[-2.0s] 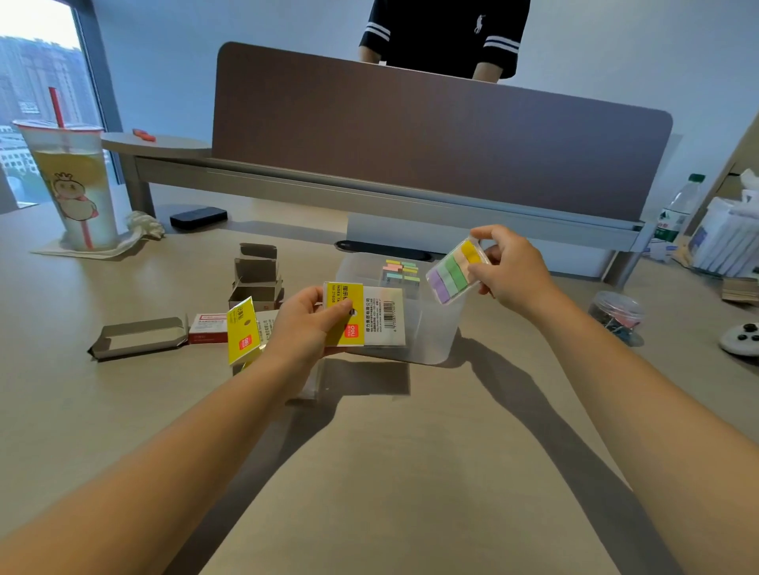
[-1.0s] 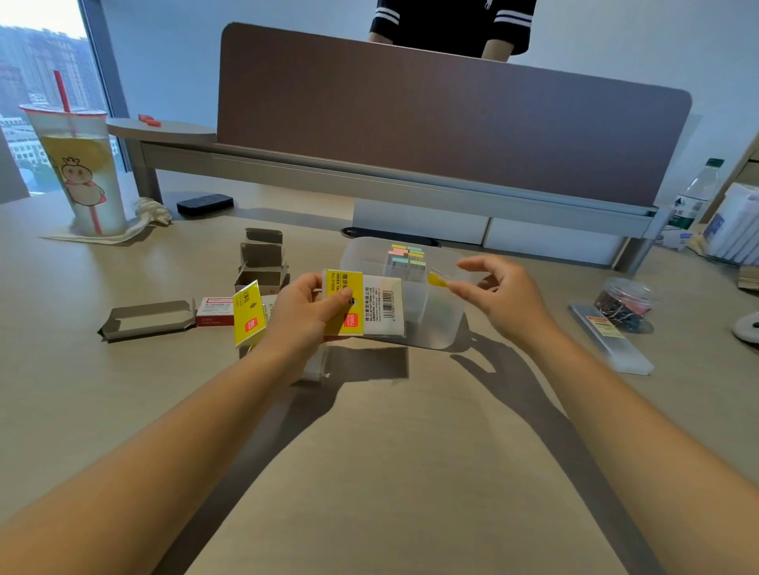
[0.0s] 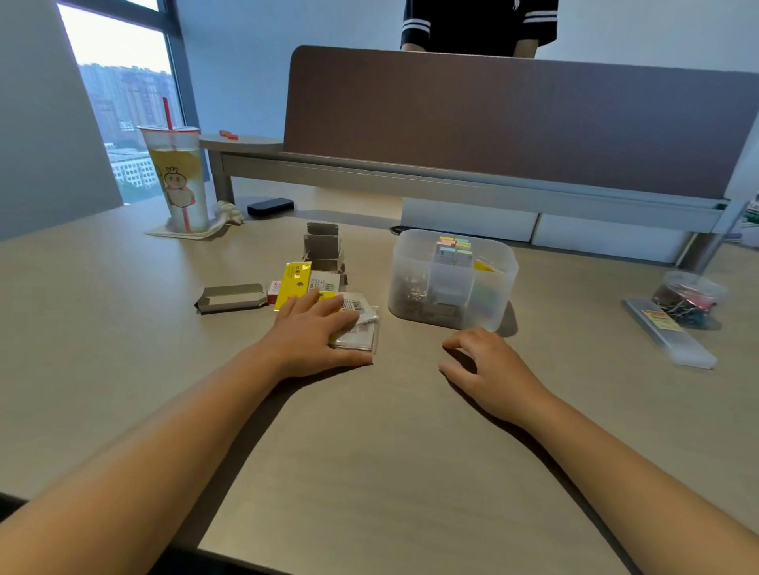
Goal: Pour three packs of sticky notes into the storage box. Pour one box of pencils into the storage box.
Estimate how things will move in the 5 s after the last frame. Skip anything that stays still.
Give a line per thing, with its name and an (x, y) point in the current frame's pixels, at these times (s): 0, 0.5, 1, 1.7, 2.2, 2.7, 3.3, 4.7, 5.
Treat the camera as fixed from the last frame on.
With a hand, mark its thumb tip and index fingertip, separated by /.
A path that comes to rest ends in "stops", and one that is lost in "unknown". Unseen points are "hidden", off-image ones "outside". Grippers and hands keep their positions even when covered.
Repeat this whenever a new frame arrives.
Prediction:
yellow-topped sticky note wrapper: (346, 308) (340, 288) stops
translucent hinged pencil case: (669, 331) (669, 331) (669, 331) (635, 326) (562, 348) (503, 346) (501, 312) (479, 336) (478, 336)
left hand: (373, 354)/(362, 308) (374, 336)/(364, 272) (561, 381)/(555, 346) (567, 367)/(564, 332) (513, 327)/(503, 307) (467, 311)/(473, 301) (481, 316)/(483, 317) (464, 317)/(459, 310) (461, 319)/(455, 308)
right hand: (436, 355)/(438, 337) (457, 353)/(461, 333) (646, 354)/(652, 334) (656, 337)/(657, 321) (591, 368)/(595, 334) (526, 363)/(540, 337) (525, 303)/(537, 297) (480, 343)/(478, 340) (484, 336)/(487, 347)

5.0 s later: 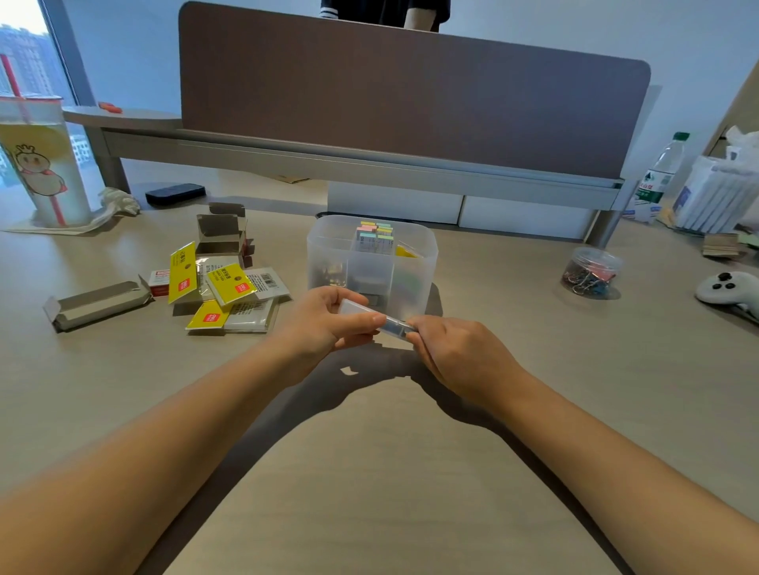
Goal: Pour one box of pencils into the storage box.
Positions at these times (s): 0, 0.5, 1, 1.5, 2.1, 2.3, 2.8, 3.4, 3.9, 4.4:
translucent hinged pencil case: (397, 327) (398, 325) (408, 339) (412, 347) (397, 327) (387, 361) (381, 352) (393, 359) (387, 359) (381, 354)
bunch of black pencils: hidden hidden (419, 346) (426, 363) (416, 334) (410, 356) (397, 337) (384, 338) (378, 333) (373, 329)
left hand: (380, 310)/(373, 299) (380, 316)/(377, 301) (374, 333)/(369, 300) (380, 365)/(384, 284) (386, 337)/(361, 287) (391, 319)/(381, 297) (368, 329)/(369, 276) (354, 327)/(367, 289) (364, 361)/(360, 290) (364, 360)/(354, 292)
right hand: (402, 327)/(409, 337) (408, 316)/(413, 329) (425, 315)/(425, 329) (425, 291)/(442, 310) (438, 320)/(428, 322) (424, 326)/(408, 324) (394, 343)/(408, 314) (393, 327)/(372, 311) (393, 316)/(398, 318) (386, 343)/(394, 335)

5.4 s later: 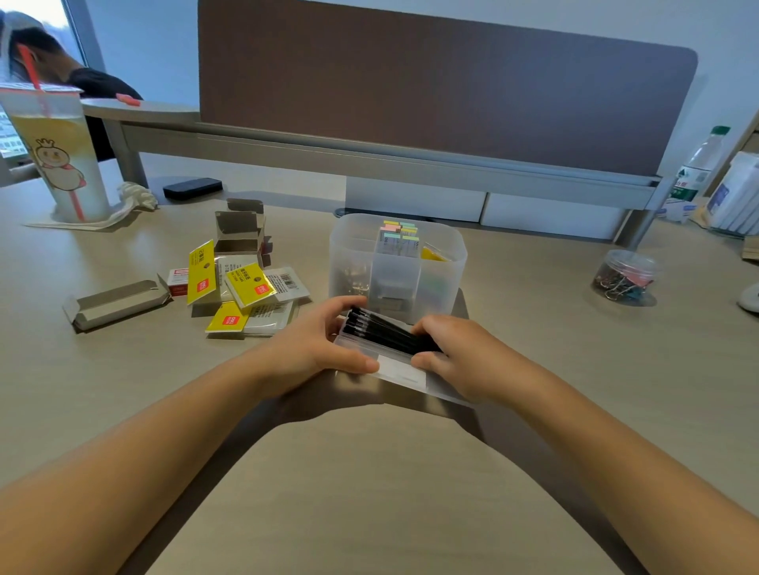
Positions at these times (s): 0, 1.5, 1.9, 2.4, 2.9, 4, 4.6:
translucent hinged pencil case: (403, 360) (331, 324) (315, 312) (314, 317) (310, 317) (270, 309) (257, 286)
bunch of black pencils: (395, 336) (417, 156) (393, 142) (372, 180) (349, 220) (352, 227) (352, 227)
left hand: (384, 377)/(378, 298) (277, 315)/(288, 260) (262, 297)/(276, 247) (272, 299)/(273, 247) (272, 303)/(273, 247) (223, 282)/(226, 263) (218, 266)/(190, 261)
right hand: (404, 349)/(400, 339) (391, 167)/(394, 202) (360, 153)/(369, 169) (343, 212)/(365, 214) (338, 216)/(348, 213) (309, 303)/(322, 290) (332, 316)/(336, 301)

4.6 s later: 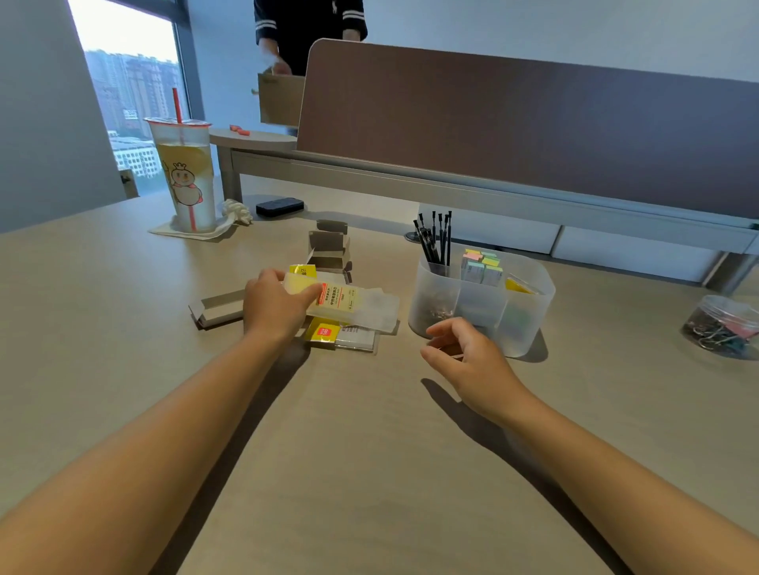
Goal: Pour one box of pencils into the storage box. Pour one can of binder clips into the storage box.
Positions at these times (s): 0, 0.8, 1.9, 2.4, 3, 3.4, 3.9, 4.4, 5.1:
clear round binder clip jar: (721, 326) (721, 326) (645, 328) (525, 352) (507, 357) (510, 360) (500, 363) (479, 358) (521, 318)
clear round plastic lid: (729, 312) (729, 312) (662, 314) (544, 333) (533, 340) (534, 343) (525, 345) (572, 404) (567, 406)
bunch of colored binder clips: (719, 331) (719, 331) (644, 333) (523, 363) (505, 369) (507, 370) (497, 373) (479, 362) (522, 324)
left hand: (314, 281)/(288, 274) (544, 393)/(544, 354) (567, 395)/(556, 343) (550, 398)/(523, 329) (524, 402)/(507, 330) (525, 409)/(513, 337) (508, 405)/(503, 339) (484, 394)/(487, 333) (538, 358)/(539, 297)
right hand: (419, 337)/(421, 323) (665, 376)/(671, 353) (635, 343)/(682, 288) (528, 339)/(547, 324) (527, 361)/(521, 322) (534, 368)/(511, 302) (498, 355)/(521, 292) (549, 410)/(549, 347) (568, 296)/(544, 319)

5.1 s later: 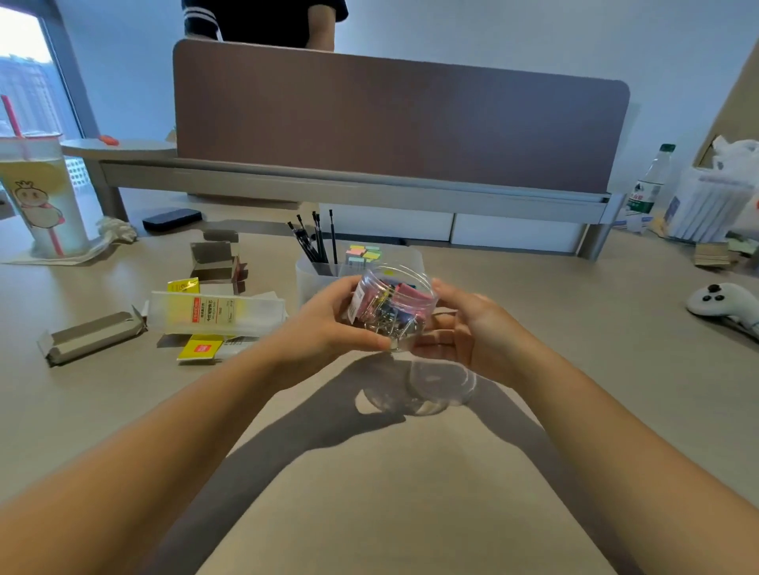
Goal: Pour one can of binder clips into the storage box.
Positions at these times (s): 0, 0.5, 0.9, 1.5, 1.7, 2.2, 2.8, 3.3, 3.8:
clear round binder clip jar: (391, 305) (397, 209) (396, 209) (395, 218) (393, 217) stops
bunch of colored binder clips: (393, 311) (398, 211) (398, 208) (400, 220) stops
left hand: (393, 341)/(398, 284) (396, 198)/(393, 198) (394, 203)/(391, 184) (389, 227)/(394, 188) (387, 231)/(388, 186) (389, 234)/(387, 183) (388, 233)/(388, 179) (388, 227)/(388, 179) (385, 234)/(382, 179)
right hand: (422, 280)/(405, 304) (427, 194)/(416, 213) (423, 201)/(414, 211) (417, 226)/(412, 215) (416, 226)/(412, 212) (417, 225)/(412, 207) stops

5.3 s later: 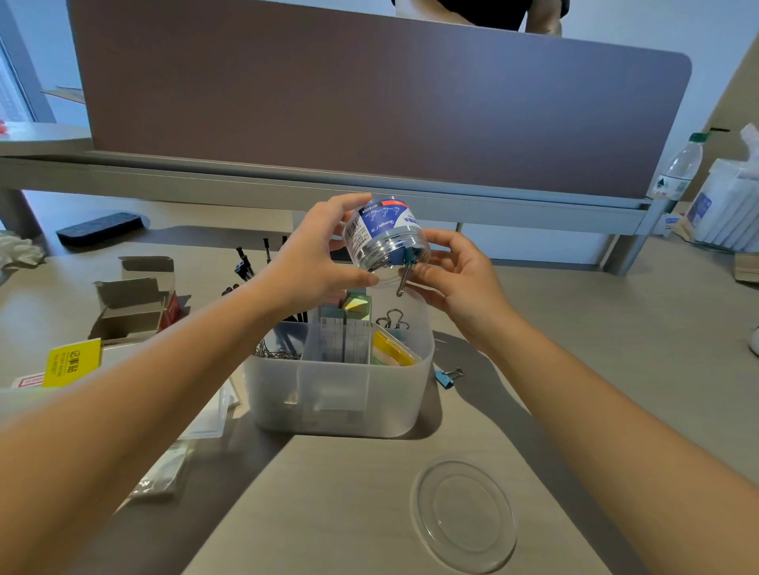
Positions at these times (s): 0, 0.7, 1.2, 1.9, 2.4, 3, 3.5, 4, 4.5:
clear round binder clip jar: (384, 237) (389, 236) (399, 251) (385, 233) (341, 306) (277, 447) (287, 459) (283, 500) (170, 517)
clear round plastic lid: (464, 516) (464, 516) (464, 516) (464, 516) (464, 516) (464, 516) (464, 516) (441, 549) (276, 559)
light blue binder clip: (445, 378) (445, 378) (445, 378) (445, 378) (454, 392) (425, 301) hidden hidden hidden
left hand: (378, 276)/(372, 193) (380, 273)/(381, 186) (384, 284)/(388, 201) (384, 256)/(361, 190) (314, 311)/(300, 261) (242, 417)/(258, 426) (261, 439)/(275, 432) (257, 469)/(271, 463) (185, 573)/(157, 478)
right hand: (411, 257)/(414, 230) (414, 250)/(421, 226) (423, 261)/(437, 236) (446, 302)/(437, 288) (448, 387)/(448, 379) (425, 294)/(433, 283) (447, 377)/(451, 339) (413, 561)/(435, 431) outside/(269, 443)

